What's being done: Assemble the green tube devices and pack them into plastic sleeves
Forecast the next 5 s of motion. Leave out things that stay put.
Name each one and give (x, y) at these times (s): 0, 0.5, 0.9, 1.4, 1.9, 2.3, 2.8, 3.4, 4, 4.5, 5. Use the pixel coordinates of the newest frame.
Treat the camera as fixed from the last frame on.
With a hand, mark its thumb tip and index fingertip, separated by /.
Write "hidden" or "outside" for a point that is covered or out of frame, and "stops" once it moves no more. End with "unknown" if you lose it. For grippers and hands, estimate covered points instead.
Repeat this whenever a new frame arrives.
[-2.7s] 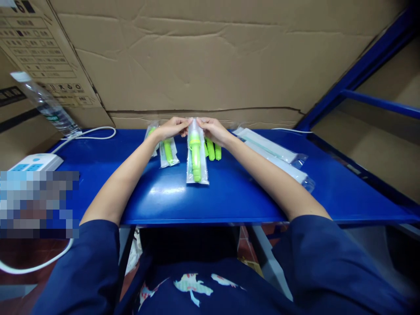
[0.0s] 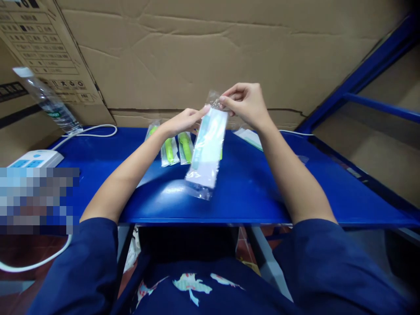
green tube device with clear cap: (204, 142) (202, 142) (201, 149) (205, 148) (223, 102) (217, 109) (198, 125) (188, 139) (172, 156) (181, 150) (184, 148)
clear plastic sleeve with white insert: (208, 146) (175, 141) (169, 148) (168, 149) (169, 150) (173, 152) (171, 158) (172, 155) (170, 158) (178, 154) (182, 151)
left hand: (215, 113)/(212, 124) (187, 121)/(183, 121) (186, 131)/(181, 132) (185, 135)/(178, 136) (185, 137)/(182, 137) (189, 137)/(187, 137) (194, 137)/(194, 137) (195, 136)/(196, 135) (194, 134)/(193, 134) (195, 121)/(193, 120) (192, 109)/(192, 119)
right hand: (216, 96)/(219, 98) (202, 139)/(198, 137) (195, 135)/(202, 140) (196, 137)/(204, 141) (223, 86)/(228, 91) (214, 94)/(220, 97) (206, 102)/(205, 112) (202, 112)/(210, 113) (187, 120)/(196, 129) (189, 128)/(194, 119) (196, 130)/(194, 121)

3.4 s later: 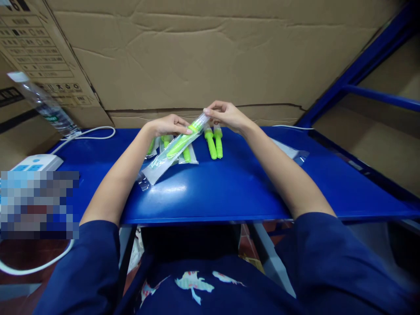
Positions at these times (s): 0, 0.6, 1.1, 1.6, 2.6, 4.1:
green tube device with clear cap: (186, 138) (170, 156) (179, 150) (183, 147) (188, 149) (199, 147)
clear plastic sleeve with white insert: (171, 155) (169, 158) (177, 153) (181, 151) (187, 154) (200, 151)
clear plastic sleeve with white insert: (282, 149) (282, 149) (282, 149) (282, 149) (282, 149) (259, 140)
left hand: (193, 135)/(194, 134) (192, 133)/(191, 133) (193, 120)/(191, 119) (189, 108)/(190, 118) (196, 116)/(190, 127) (204, 149)/(199, 130)
right hand: (200, 111)/(208, 112) (184, 119)/(194, 128) (187, 127)/(192, 118) (194, 129)/(192, 120) (189, 126)/(194, 127) (237, 131)/(244, 124)

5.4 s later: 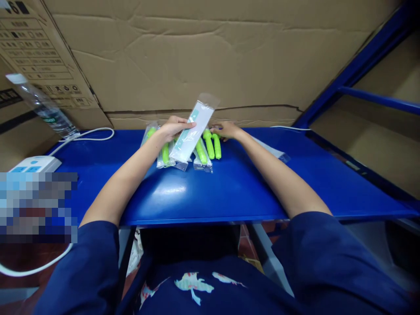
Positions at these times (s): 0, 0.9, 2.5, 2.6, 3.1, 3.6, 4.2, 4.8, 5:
green tube device with clear cap: (217, 142) (232, 96) (191, 149) (191, 148) (192, 152) (191, 153) (193, 152) (194, 151) (196, 149)
clear plastic sleeve with white insert: (193, 132) (188, 142) (188, 151) (189, 150) (189, 155) (189, 157) (191, 155) stops
left hand: (196, 126)/(194, 126) (198, 137)/(193, 135) (204, 132)/(198, 134) (204, 132)/(200, 133) (196, 123)/(198, 117) (194, 118)/(193, 120) (192, 121)/(192, 119) (200, 119)/(197, 129) (200, 115)/(197, 125)
right hand: (210, 129)/(211, 125) (235, 79)/(245, 71) (198, 120)/(199, 123) (197, 121)/(196, 119) (196, 125)/(196, 119) (192, 125)/(194, 124) (193, 121)/(202, 127) (198, 125)/(199, 128) (198, 124)/(203, 126)

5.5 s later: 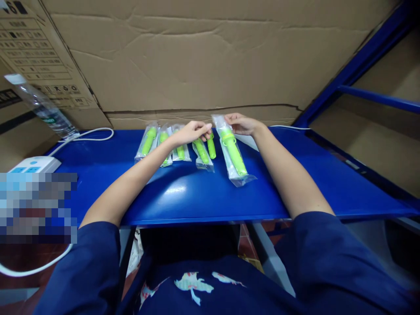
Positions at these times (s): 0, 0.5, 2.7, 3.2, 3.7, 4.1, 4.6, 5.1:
green tube device with clear cap: (230, 146) (222, 141) (224, 149) stops
green tube device with clear cap: (211, 144) (211, 144) (211, 144) (211, 144) (208, 141) (210, 140) (218, 105) (211, 99)
clear plastic sleeve with white insert: (249, 142) (249, 142) hidden (197, 145) (181, 149) (181, 146) (182, 160) (184, 161)
left hand: (213, 126)/(210, 136) (210, 143)/(210, 147) (204, 142)/(204, 144) (199, 123)/(196, 122) (187, 137)/(184, 128) (184, 131)/(178, 124) (191, 145)/(186, 134) (193, 144)/(188, 134)

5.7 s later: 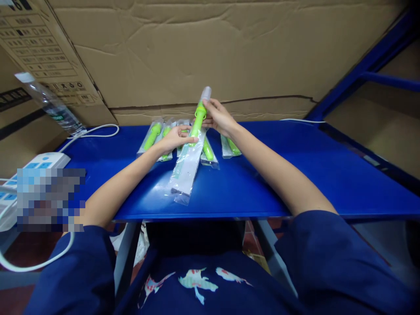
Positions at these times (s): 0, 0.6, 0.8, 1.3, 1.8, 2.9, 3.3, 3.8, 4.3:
green tube device with clear cap: (199, 117) (190, 137) (188, 149) (189, 149) (187, 152) (189, 152) (188, 151) (190, 149) hidden
clear plastic sleeve with white insert: (187, 165) (187, 154) (187, 155) (189, 154) (188, 157) (189, 157) (188, 156) (190, 154) hidden
left hand: (199, 142)/(197, 133) (196, 132)/(193, 127) (193, 128)/(192, 125) (186, 124)/(185, 117) (181, 119)/(182, 122) (191, 115)/(192, 124) (191, 113)/(190, 124) (189, 111)/(187, 123) (170, 97)/(170, 111)
right hand: (191, 107)/(200, 99) (190, 108)/(192, 108) (190, 114)/(189, 122) (191, 121)/(190, 116) (189, 115)/(193, 120) (185, 116)/(190, 124) (184, 122)/(195, 122) (183, 112)/(194, 122) unknown

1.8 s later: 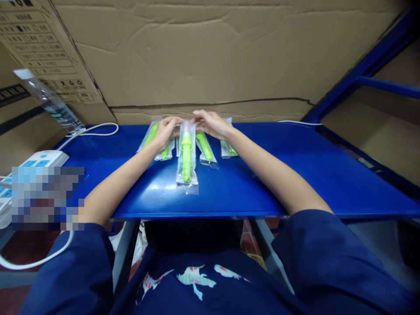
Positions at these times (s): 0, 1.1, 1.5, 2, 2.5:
left hand: (181, 119)/(181, 122) (191, 115)/(191, 124) (191, 113)/(190, 124) (189, 111)/(186, 123) (170, 97)/(170, 111)
right hand: (189, 115)/(193, 120) (185, 116)/(190, 125) (184, 122)/(195, 123) (183, 112)/(194, 122) unknown

